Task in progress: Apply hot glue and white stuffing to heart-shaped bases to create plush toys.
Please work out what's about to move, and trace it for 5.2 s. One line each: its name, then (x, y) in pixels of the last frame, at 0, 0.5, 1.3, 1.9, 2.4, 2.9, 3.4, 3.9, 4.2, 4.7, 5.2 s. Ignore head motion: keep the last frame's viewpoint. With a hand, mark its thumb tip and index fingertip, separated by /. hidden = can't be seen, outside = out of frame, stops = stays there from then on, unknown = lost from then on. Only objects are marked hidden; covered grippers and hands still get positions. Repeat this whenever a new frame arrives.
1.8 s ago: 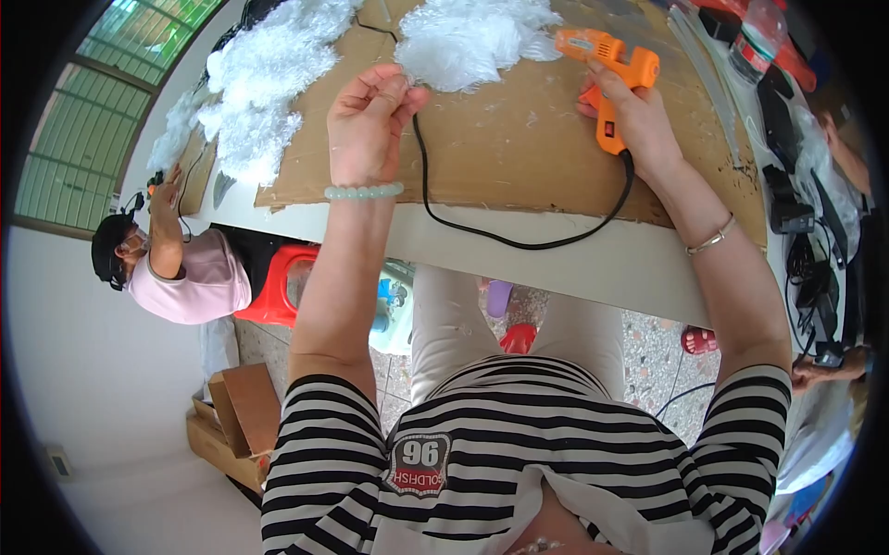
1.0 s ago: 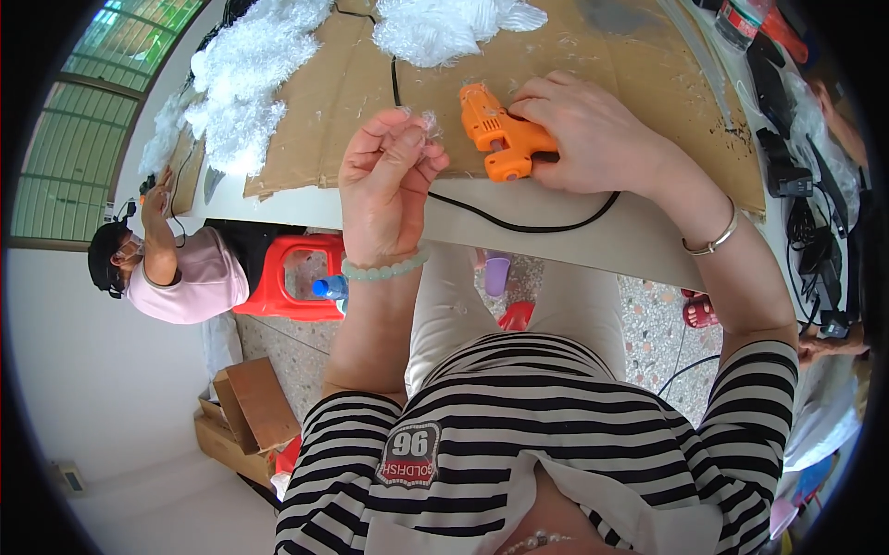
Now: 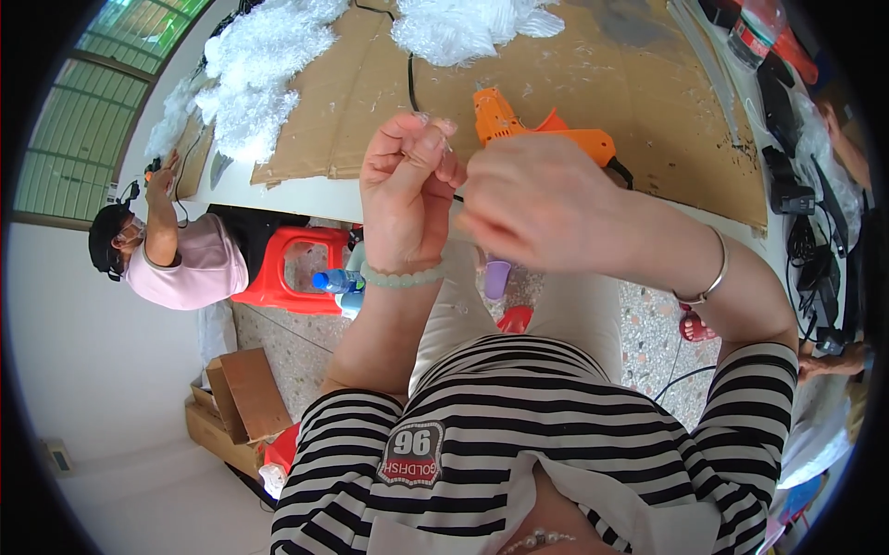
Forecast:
left hand: (428, 136)/(417, 121) (439, 143)/(442, 122) (456, 162)/(466, 144) (413, 137)/(434, 120) (452, 153)/(456, 118) (366, 199)/(475, 109) (442, 182)/(478, 110) (361, 145)/(403, 104) (397, 132)/(388, 94) (385, 129)/(381, 101) (397, 22)/(385, 1)
right hand: (484, 224)/(496, 213) (488, 123)/(487, 115) (487, 151)/(505, 138) (488, 225)/(493, 212) (483, 169)/(482, 154) (487, 141)/(488, 153) (480, 203)/(470, 186) (514, 349)/(527, 351) (490, 223)/(415, 204) (506, 99)/(470, 85) (583, 44)/(571, 40)

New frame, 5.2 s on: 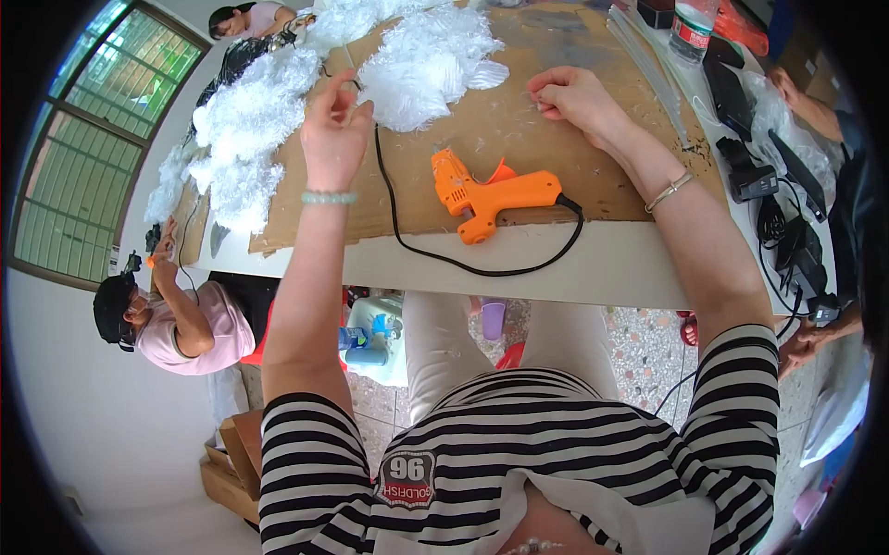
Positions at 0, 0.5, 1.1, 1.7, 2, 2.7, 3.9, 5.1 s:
orange hot glue gun: (482, 196) (482, 196) (482, 196) (482, 196) (480, 198) (621, 234) (627, 219) (630, 222)
white fluffy fabric piece: hidden hidden (469, 92) (358, 169) (326, 182) (490, 165) stops
left hand: (364, 103)/(351, 83) (426, 34)/(418, 16) (424, 49)/(440, 43) (335, 131)/(348, 137) (298, 149)/(301, 161) (472, 109)/(474, 107) (405, 110)/(407, 94) (432, 149)/(429, 121)
right hand: (539, 93)/(528, 90) (529, 103)/(521, 104) (483, 81)/(474, 51) (514, 178)/(501, 142) (522, 209)/(500, 171) (610, 301)/(589, 237) (622, 257)/(595, 216) (625, 267)/(595, 221)

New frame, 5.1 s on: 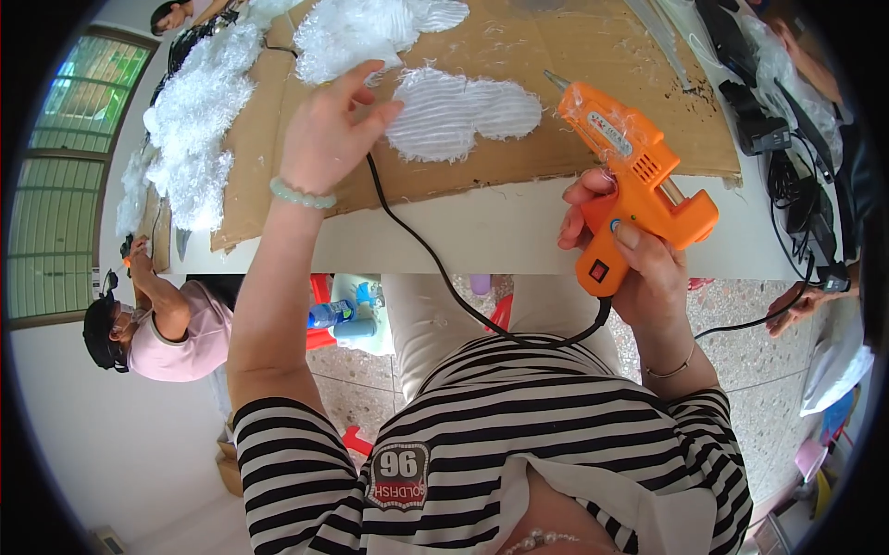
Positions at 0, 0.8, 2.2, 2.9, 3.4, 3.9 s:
orange hot glue gun: (633, 173) (638, 154) (610, 54) (632, 50) (634, 45) (641, 46)
right hand: (629, 228)/(588, 172) (612, 191)/(600, 159) (590, 58)/(570, 60) (606, 57)/(591, 58) (608, 52)/(596, 54) (613, 47)/(598, 49)

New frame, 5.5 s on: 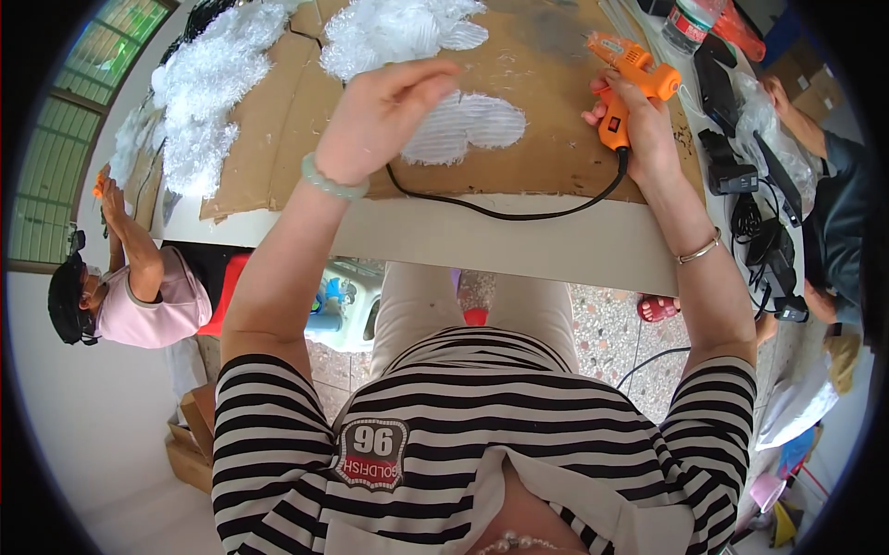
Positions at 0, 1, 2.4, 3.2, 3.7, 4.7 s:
left hand: (449, 104)/(454, 80) (427, 134)/(443, 86) (426, 85)/(432, 75) (427, 98)/(433, 86) (429, 98)/(438, 80) (410, 72)/(418, 62)

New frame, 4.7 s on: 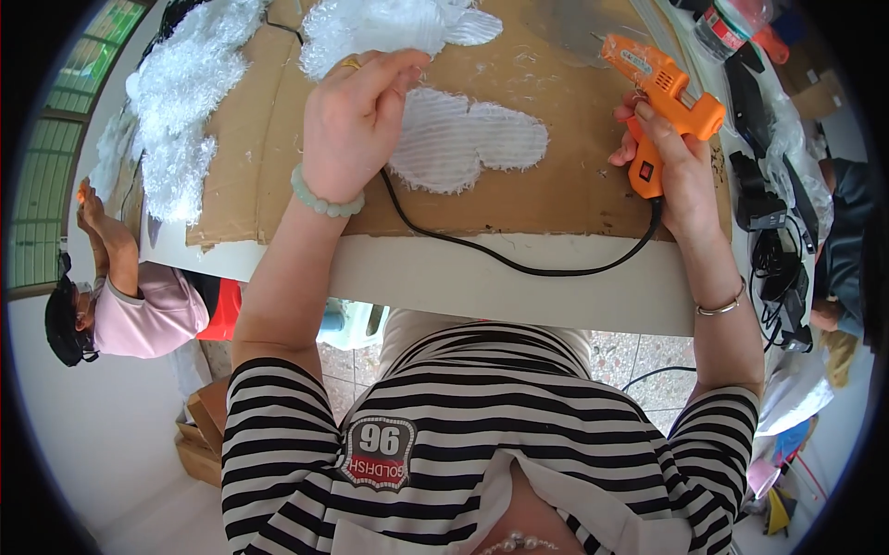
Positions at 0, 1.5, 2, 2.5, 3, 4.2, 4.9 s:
orange hot glue gun: (661, 100) (582, 56) (572, 78) (568, 79) (565, 83) (576, 73) (645, 155)
left hand: (411, 80)/(421, 67) (506, 230)/(527, 186) (506, 205)/(514, 173) (411, 148)/(404, 137) (429, 175)/(413, 162) (488, 209)/(481, 177) (477, 217)/(501, 164)
right hand: (644, 106)/(625, 95) (563, 73)/(544, 62) (558, 98)/(542, 87) (552, 96)/(536, 86) (547, 106)/(532, 95) (561, 96)/(541, 84) (637, 189)/(633, 174)

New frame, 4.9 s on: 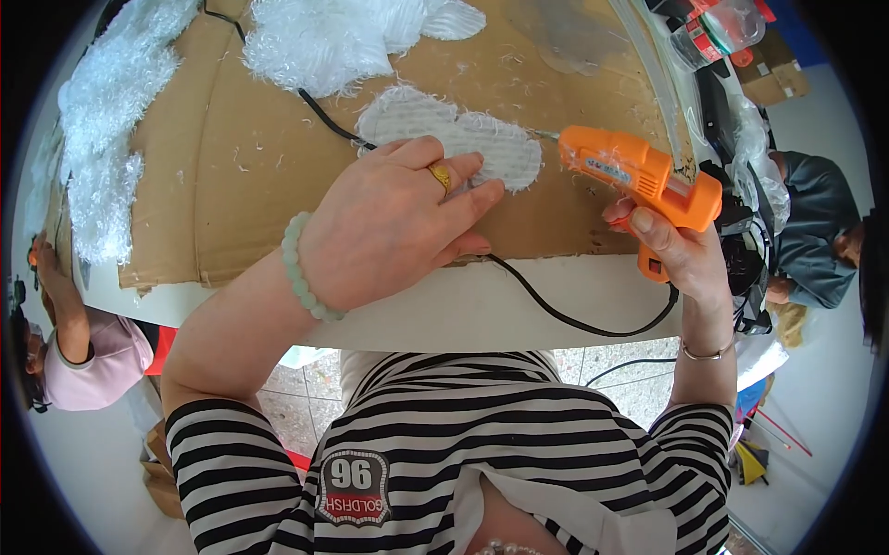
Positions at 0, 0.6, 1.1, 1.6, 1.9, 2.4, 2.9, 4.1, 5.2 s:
orange hot glue gun: (642, 178) (623, 173) (606, 160) (592, 156) (574, 144) (642, 174) (589, 151) (530, 106) (502, 96)
left hand: (460, 243)/(492, 186) (460, 248)/(483, 189) (461, 246)/(476, 198) (471, 242)/(461, 201) (470, 244)/(461, 203) (469, 239)/(459, 204) (473, 239)/(455, 206) (460, 249)/(465, 203) (462, 248)/(466, 204)
right hand: (638, 216)/(623, 193) (610, 212)/(608, 188) (593, 203)/(600, 182) (578, 200)/(595, 186) (565, 190)/(577, 175) (627, 215)/(635, 198) (578, 195)/(589, 177) (525, 153)/(525, 130) (495, 144)/(500, 117)

